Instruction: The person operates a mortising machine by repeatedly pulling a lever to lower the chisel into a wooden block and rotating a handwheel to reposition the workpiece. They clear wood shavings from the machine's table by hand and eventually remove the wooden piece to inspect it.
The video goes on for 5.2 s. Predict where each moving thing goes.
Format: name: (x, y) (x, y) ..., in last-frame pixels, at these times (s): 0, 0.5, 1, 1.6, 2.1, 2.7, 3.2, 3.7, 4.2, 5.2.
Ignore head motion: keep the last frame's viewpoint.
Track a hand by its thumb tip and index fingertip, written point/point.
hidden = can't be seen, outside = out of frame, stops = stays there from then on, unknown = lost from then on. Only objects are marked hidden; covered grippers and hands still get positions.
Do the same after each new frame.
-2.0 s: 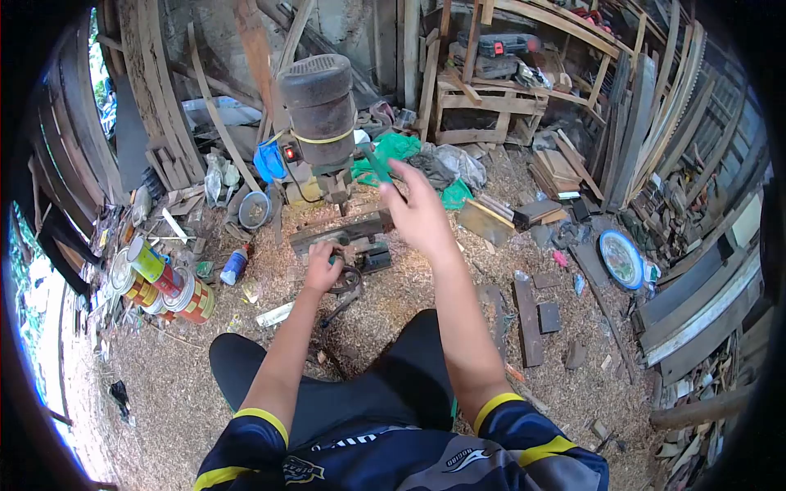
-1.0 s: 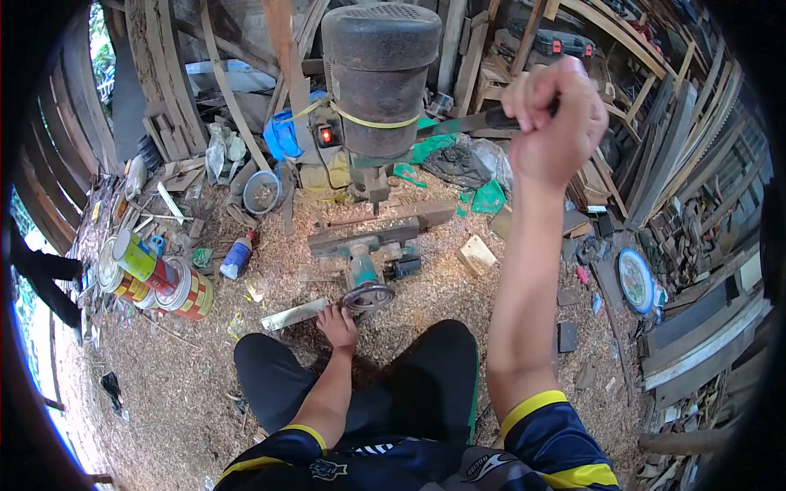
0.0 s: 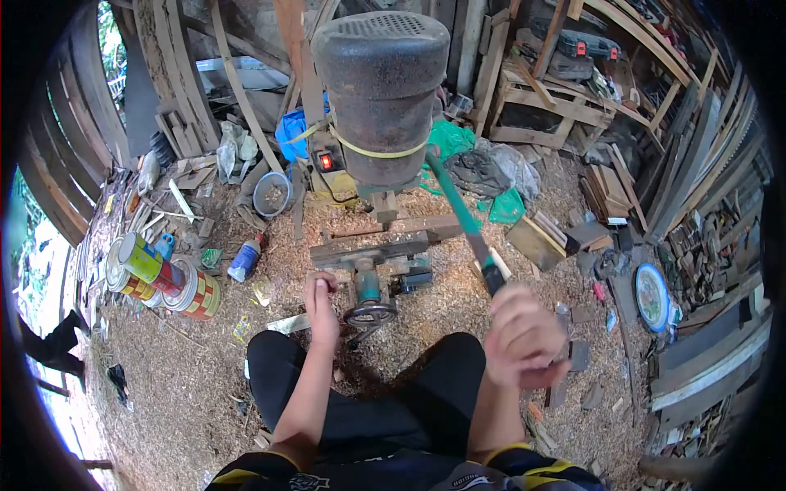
green machine lever with black grip: (473, 233) (468, 245) (452, 252) (446, 262) (442, 261) (433, 245) (432, 231) (474, 237) (456, 229) (480, 215)
dark metal crank handle: (362, 336) (362, 336) (362, 336) (362, 336) (362, 336) (362, 336) (362, 336) (368, 336) (376, 324) (371, 328)
left hand: (315, 282)/(330, 282) (386, 298)/(385, 295) (385, 300)/(392, 304) (386, 299)/(393, 301) (386, 300)/(394, 302) (387, 300)/(395, 304) (385, 301)/(387, 302) (337, 308)/(343, 303) (359, 341)/(349, 337) (358, 344)/(353, 342)
right hand: (581, 357)/(509, 356) (463, 289)/(469, 281) (446, 295)/(452, 314) (448, 287)/(445, 296) (440, 284)/(436, 304) (434, 275)/(437, 281) (435, 277)/(437, 279) (485, 266)/(501, 241) (464, 243)/(483, 216) (513, 170)/(525, 154)

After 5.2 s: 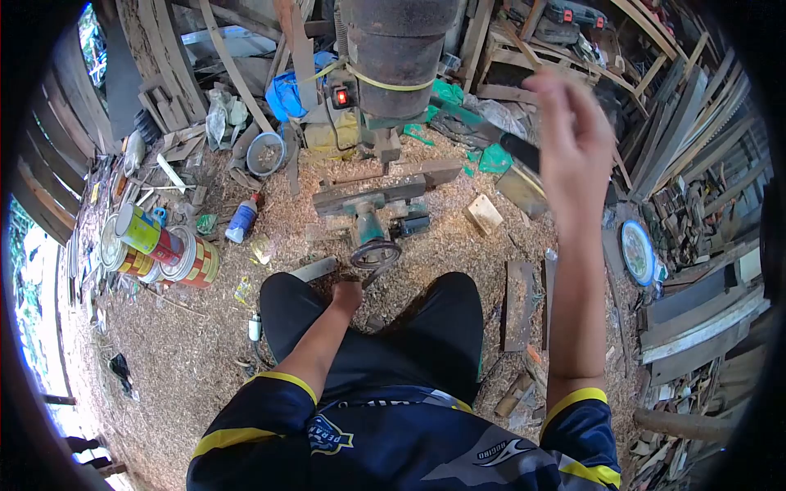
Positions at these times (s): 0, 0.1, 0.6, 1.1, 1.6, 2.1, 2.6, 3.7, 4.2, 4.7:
green machine lever with black grip: (494, 131) (500, 105) outside (493, 15) outside (495, 18) (488, 154) (442, 200) (427, 188) (423, 175)
left hand: (359, 293)/(354, 292) (358, 295)/(355, 293) (358, 296)/(355, 294) (355, 290)/(352, 291) (402, 237)/(395, 236) (399, 236)/(392, 234) (393, 239)/(386, 235) (387, 233)/(379, 236) stops
right hand: (522, 93)/(526, 88) (574, 30)/(558, 31) outside outside outside outside (492, 136)/(481, 141) (442, 224)/(447, 219) (426, 218)/(436, 211) (426, 219)/(439, 211)

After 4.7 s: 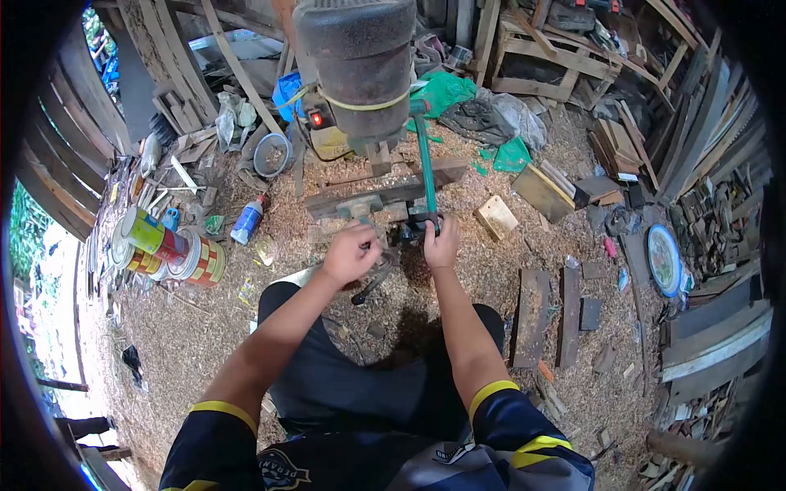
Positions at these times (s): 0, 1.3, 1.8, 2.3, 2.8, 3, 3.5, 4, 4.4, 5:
green machine lever with black grip: (427, 174) outside outside stops
left hand: (377, 245)/(369, 246) (343, 226)/(334, 219) (296, 99)/(259, 109) (295, 98)/(246, 104) (372, 237)/(366, 235) (370, 232)/(368, 231) (342, 236)/(355, 245) (332, 244)/(345, 252) (349, 237)/(347, 245) (359, 243)/(359, 241)
right hand: (428, 223)/(442, 214) outside (438, 209)/(431, 197) (460, 218)/(442, 213) (425, 239)/(420, 239) (419, 234)/(418, 236) (366, 245)/(373, 246) (364, 245)/(368, 247) (381, 239)/(376, 245) (365, 244)/(368, 246)

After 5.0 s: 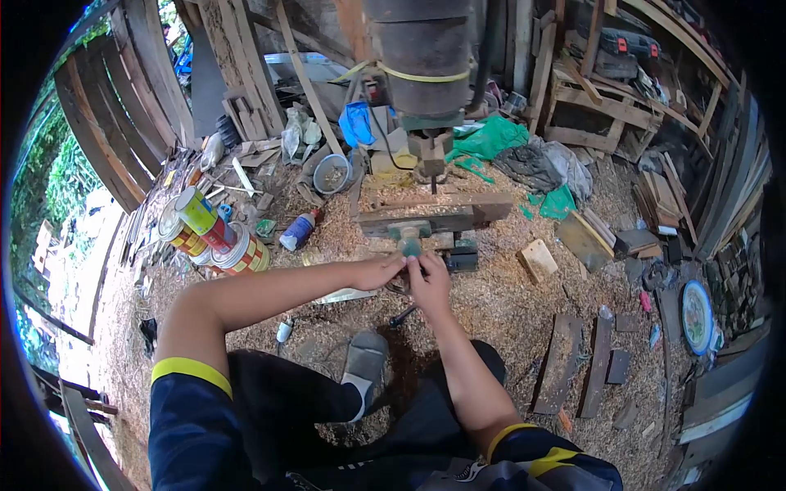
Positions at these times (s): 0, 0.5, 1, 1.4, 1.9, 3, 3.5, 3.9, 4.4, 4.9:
left hand: (404, 259)/(405, 260) (383, 271)/(388, 278) (381, 272)/(390, 291) (387, 270)/(390, 287) (379, 271)/(393, 287) (381, 273)/(395, 284) (394, 268)/(391, 282) (383, 278)/(394, 282) (395, 271)/(395, 278) (392, 273)/(394, 266)
right hand: (410, 259)/(412, 262) (414, 258)/(417, 268) (409, 262)/(415, 268) (428, 261)/(424, 272) (407, 255)/(414, 266) (411, 255)/(414, 267) (440, 262)/(429, 276) (426, 254)/(422, 262) (439, 267)/(425, 274) (429, 277)/(429, 271)

